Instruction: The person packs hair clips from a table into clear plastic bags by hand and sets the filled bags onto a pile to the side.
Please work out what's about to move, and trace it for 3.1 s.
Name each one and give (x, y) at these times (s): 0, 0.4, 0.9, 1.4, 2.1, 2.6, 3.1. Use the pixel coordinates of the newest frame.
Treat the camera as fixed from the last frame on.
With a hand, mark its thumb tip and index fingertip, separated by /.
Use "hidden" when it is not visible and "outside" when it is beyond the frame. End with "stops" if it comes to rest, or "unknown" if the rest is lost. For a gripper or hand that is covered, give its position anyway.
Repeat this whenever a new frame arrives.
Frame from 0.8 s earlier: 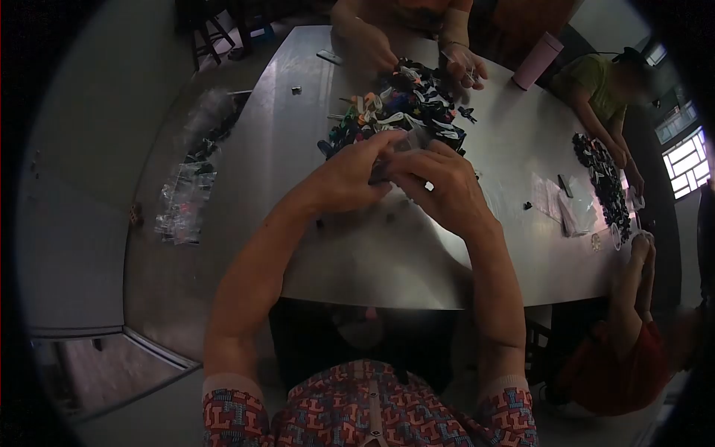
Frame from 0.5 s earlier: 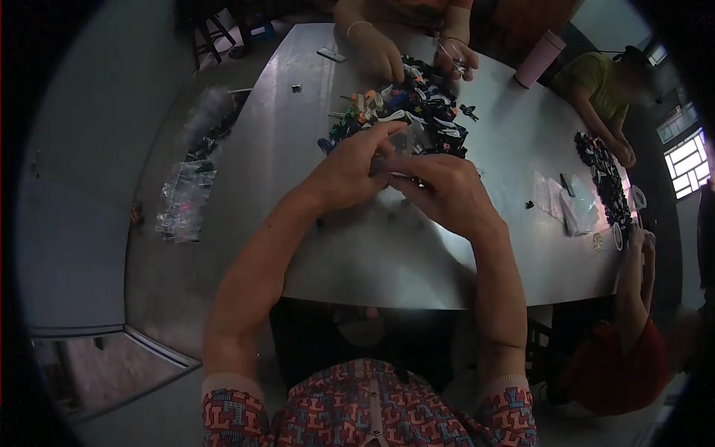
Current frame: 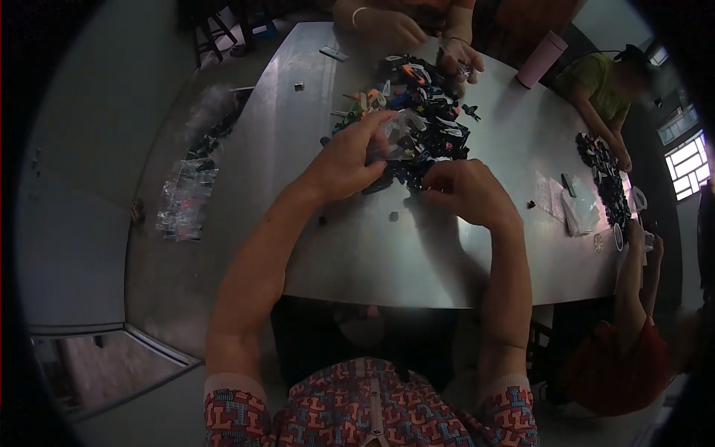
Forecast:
clear plastic bag: (400, 136) (403, 139) (405, 139) (408, 151) (403, 139) (403, 140) (406, 154)
small grey claw clip: (393, 216) (393, 216) (393, 216) (393, 216) (393, 216) (393, 216) (417, 155)
left hand: (381, 166)/(394, 117) (381, 167)/(394, 119) (382, 167)/(395, 121) (386, 173)/(405, 125) (382, 166)/(396, 120) (382, 165)/(399, 117) (388, 174)/(402, 129)
right hand: (434, 197)/(433, 187) (445, 186)/(438, 170) (450, 183)/(445, 171) (433, 163)/(434, 149) (430, 194)/(419, 181) (419, 200)/(413, 189) (417, 158)/(419, 141)

